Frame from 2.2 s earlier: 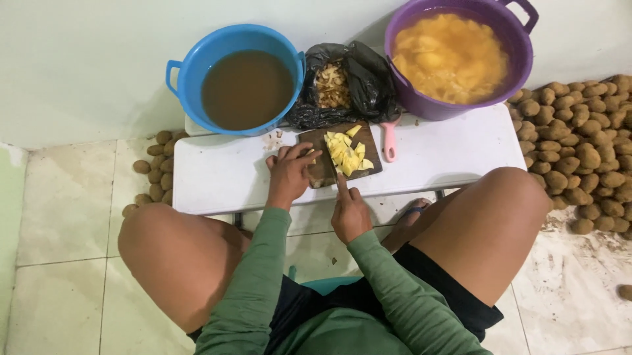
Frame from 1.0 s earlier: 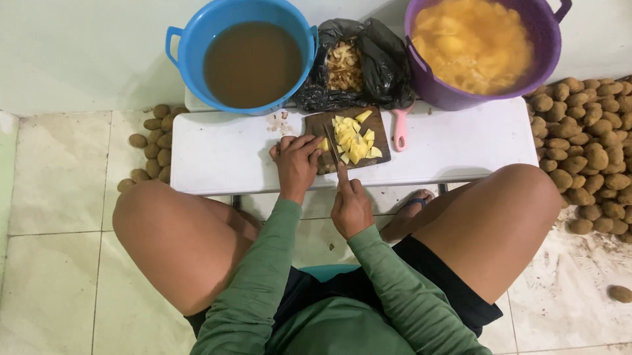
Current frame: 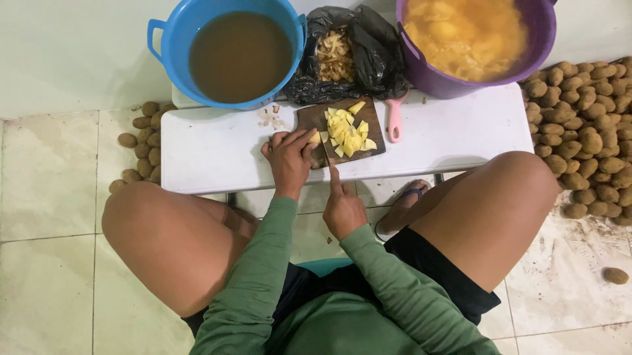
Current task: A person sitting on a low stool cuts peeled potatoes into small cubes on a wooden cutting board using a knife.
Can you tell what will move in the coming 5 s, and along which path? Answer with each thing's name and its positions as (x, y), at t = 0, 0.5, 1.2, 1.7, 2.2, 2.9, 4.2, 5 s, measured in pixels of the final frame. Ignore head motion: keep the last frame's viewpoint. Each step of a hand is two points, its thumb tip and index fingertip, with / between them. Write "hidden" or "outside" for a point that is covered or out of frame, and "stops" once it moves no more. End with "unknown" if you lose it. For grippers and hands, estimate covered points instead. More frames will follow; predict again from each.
right hand: (335, 197)/(334, 167) (338, 192)/(338, 162) (332, 185)/(330, 156) (345, 201)/(344, 170) (337, 193)/(337, 164) (332, 193)/(332, 163) (333, 192)/(332, 162) (336, 199)/(335, 168)

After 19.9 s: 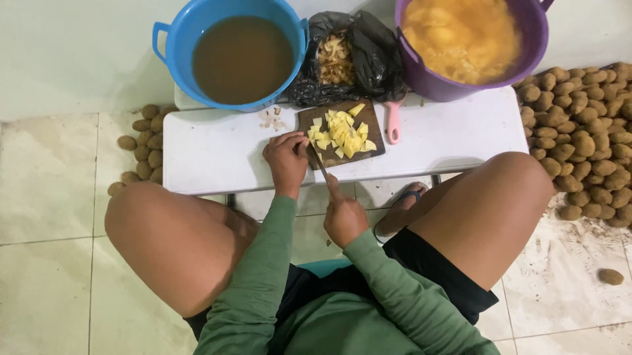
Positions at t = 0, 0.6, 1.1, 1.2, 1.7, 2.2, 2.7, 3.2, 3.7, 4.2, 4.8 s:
kitchen knife: (323, 170) (348, 169) (345, 172) (341, 175) (336, 177) (336, 150) (334, 147) (334, 157) (345, 157) (341, 156) (338, 154)
peeled potato wedge: (355, 109) (355, 109) (355, 109) (360, 110) (337, 94) (294, 133) (298, 137) (303, 137) (315, 142) (316, 137) (318, 134)
pile of chopped potato: (343, 134) (351, 135) (362, 143) (362, 143) (362, 143) (350, 137) stops
left hand: (307, 143)/(307, 142) (336, 149)/(320, 126) (349, 111)/(346, 100) (359, 109)/(357, 99) (341, 99)/(343, 91) (295, 140)/(293, 131) (298, 141)/(297, 133) (304, 142)/(302, 133) (315, 155)/(320, 134) (321, 140)/(315, 135) (320, 135)/(318, 131)
right hand: (334, 205)/(330, 173) (360, 199)/(344, 178) (356, 201)/(354, 173) (350, 199)/(349, 173) (349, 207)/(344, 174) (340, 183)/(339, 153) (338, 174)/(337, 149) (339, 188)/(336, 159) (352, 186)/(350, 159) (350, 182)/(349, 155) (346, 182)/(345, 154)

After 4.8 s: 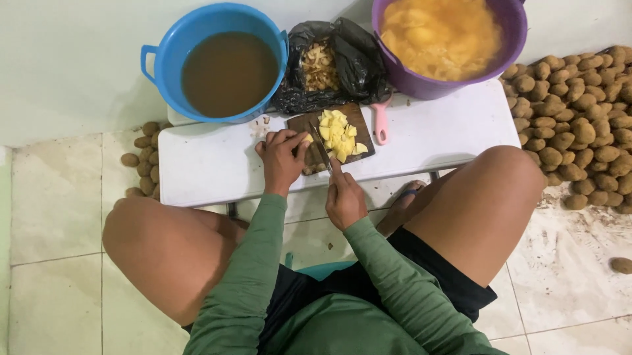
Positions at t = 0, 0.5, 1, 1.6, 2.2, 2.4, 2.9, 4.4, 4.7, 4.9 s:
kitchen knife: (326, 158) (321, 155) (317, 152) (328, 167) (322, 162) (321, 162) (318, 162) (318, 165) (324, 176) (329, 173)
right hand: (336, 185)/(333, 157) (331, 187)/(328, 159) (325, 181)/(322, 155) (336, 199)/(335, 171) (329, 192)/(328, 165) (328, 193)/(328, 166) (325, 194)/(324, 165) (323, 196)/(323, 165) (335, 210)/(333, 182) (337, 206)/(336, 176)

